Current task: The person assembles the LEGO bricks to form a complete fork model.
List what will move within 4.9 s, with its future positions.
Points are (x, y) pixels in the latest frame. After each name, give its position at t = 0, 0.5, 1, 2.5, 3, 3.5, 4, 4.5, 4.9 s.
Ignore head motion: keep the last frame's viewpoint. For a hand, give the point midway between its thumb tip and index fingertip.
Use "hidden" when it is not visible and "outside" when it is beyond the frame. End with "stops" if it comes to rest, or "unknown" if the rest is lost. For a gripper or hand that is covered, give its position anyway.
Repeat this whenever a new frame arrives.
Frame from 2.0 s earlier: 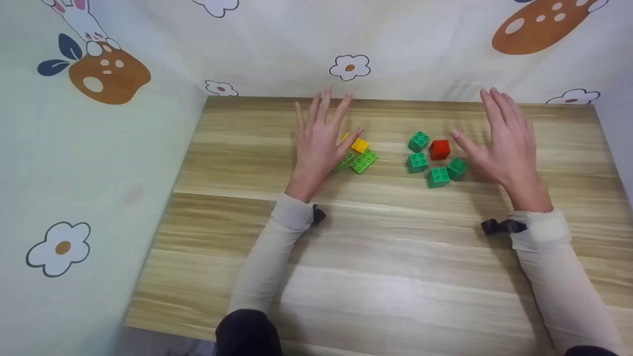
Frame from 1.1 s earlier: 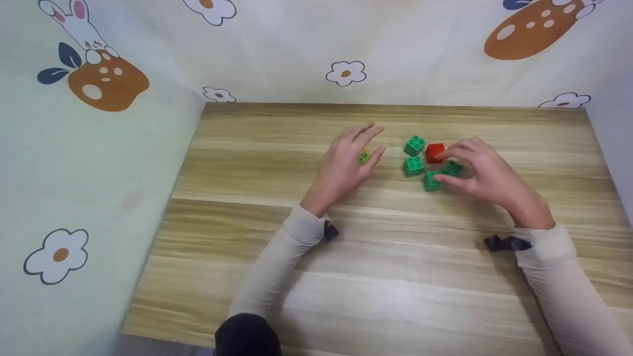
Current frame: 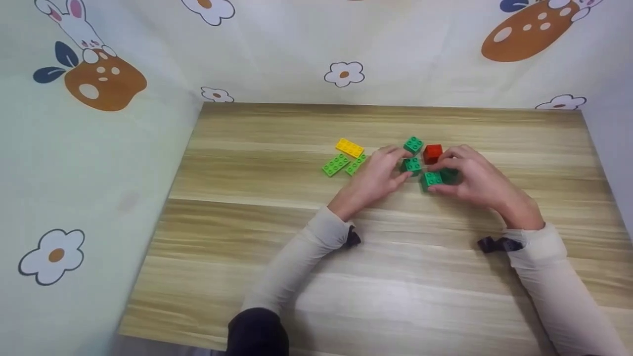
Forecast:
green 2x2 brick: (411, 166) (412, 166) (409, 172) (402, 186) stops
green 2x2 brick: (431, 180) (431, 179) (431, 174) (411, 180) stops
left hand: (408, 169) (406, 171) (404, 174) (397, 186) stops
right hand: (426, 185) (426, 185) (427, 179) (404, 186) stops

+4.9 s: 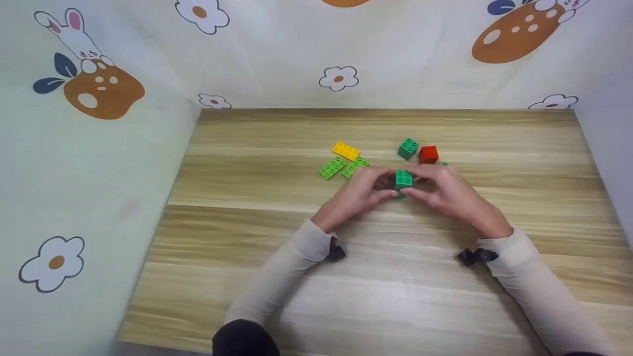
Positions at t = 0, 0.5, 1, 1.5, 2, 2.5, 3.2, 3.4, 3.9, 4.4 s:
green 2x2 brick: (400, 191) (400, 191) (400, 191) (396, 188) (382, 161) (376, 149) stops
green 2x2 brick: (404, 180) (403, 180) (403, 180) (400, 177) (386, 150) (378, 136) stops
lime green 2x4 plate: (354, 168) (354, 168) (354, 168) (354, 168) (354, 168) (354, 168) (354, 168) (354, 170) (359, 178) (369, 185)
left hand: (396, 189) (396, 190) (396, 190) (385, 185) (348, 169) (335, 168) (335, 169) (334, 170) (334, 170) (341, 173)
right hand: (396, 186) (395, 185) (396, 186) (393, 183) (381, 154) (373, 140) (370, 157) (358, 174) (358, 183) (369, 191)

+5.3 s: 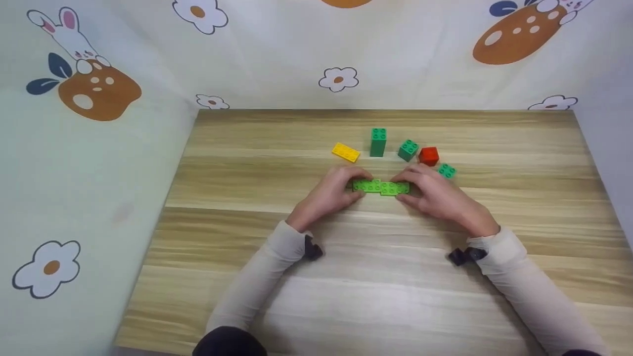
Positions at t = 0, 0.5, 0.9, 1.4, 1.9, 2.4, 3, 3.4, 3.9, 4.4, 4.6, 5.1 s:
green 2x2 brick: (445, 173) (445, 173) (445, 173) (445, 173) (444, 173) (434, 174) (424, 177) (418, 179) (409, 181) stops
right hand: (391, 193) (391, 192) (399, 183) (429, 174) (435, 175) (425, 175) (415, 180) (408, 181) (400, 185) stops

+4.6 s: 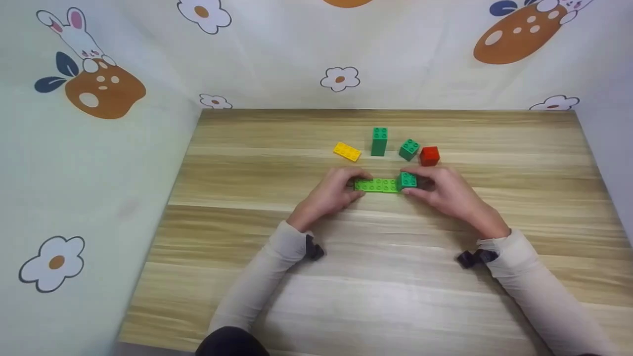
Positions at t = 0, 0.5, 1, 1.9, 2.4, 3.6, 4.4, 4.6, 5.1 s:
right hand: (398, 186) (398, 186) (398, 187) (397, 187) (396, 188) (395, 188) (409, 168) (417, 162) (424, 159)

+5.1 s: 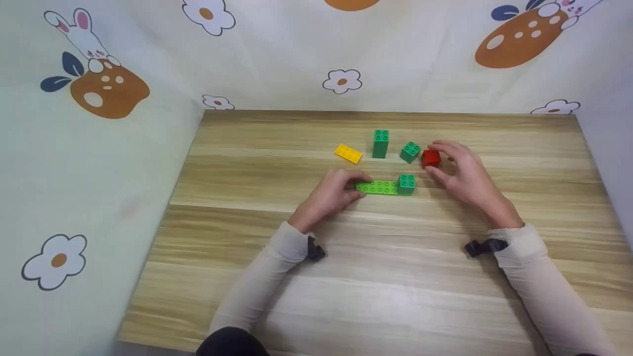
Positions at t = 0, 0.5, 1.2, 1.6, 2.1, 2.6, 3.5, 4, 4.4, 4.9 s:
red 2x2 brick: (430, 159) (431, 162) (428, 162) (424, 160) (420, 159) (412, 160) (388, 169) (387, 176) (385, 179) (385, 181)
right hand: (425, 161) (427, 163) (424, 163) (421, 162) (417, 162) (408, 163) (384, 172) (381, 180) (378, 183) (379, 186)

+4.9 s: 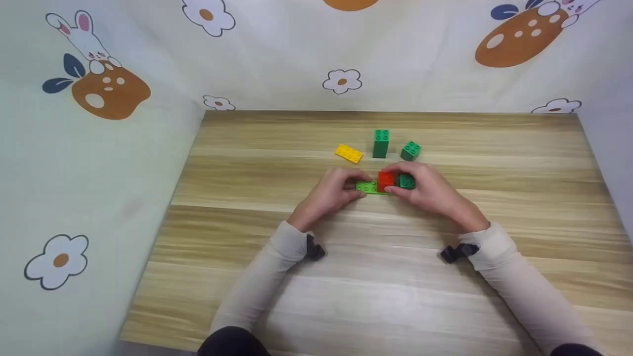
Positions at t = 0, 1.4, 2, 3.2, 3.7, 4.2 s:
right hand: (379, 185) (378, 186) (378, 187) (406, 158) stops

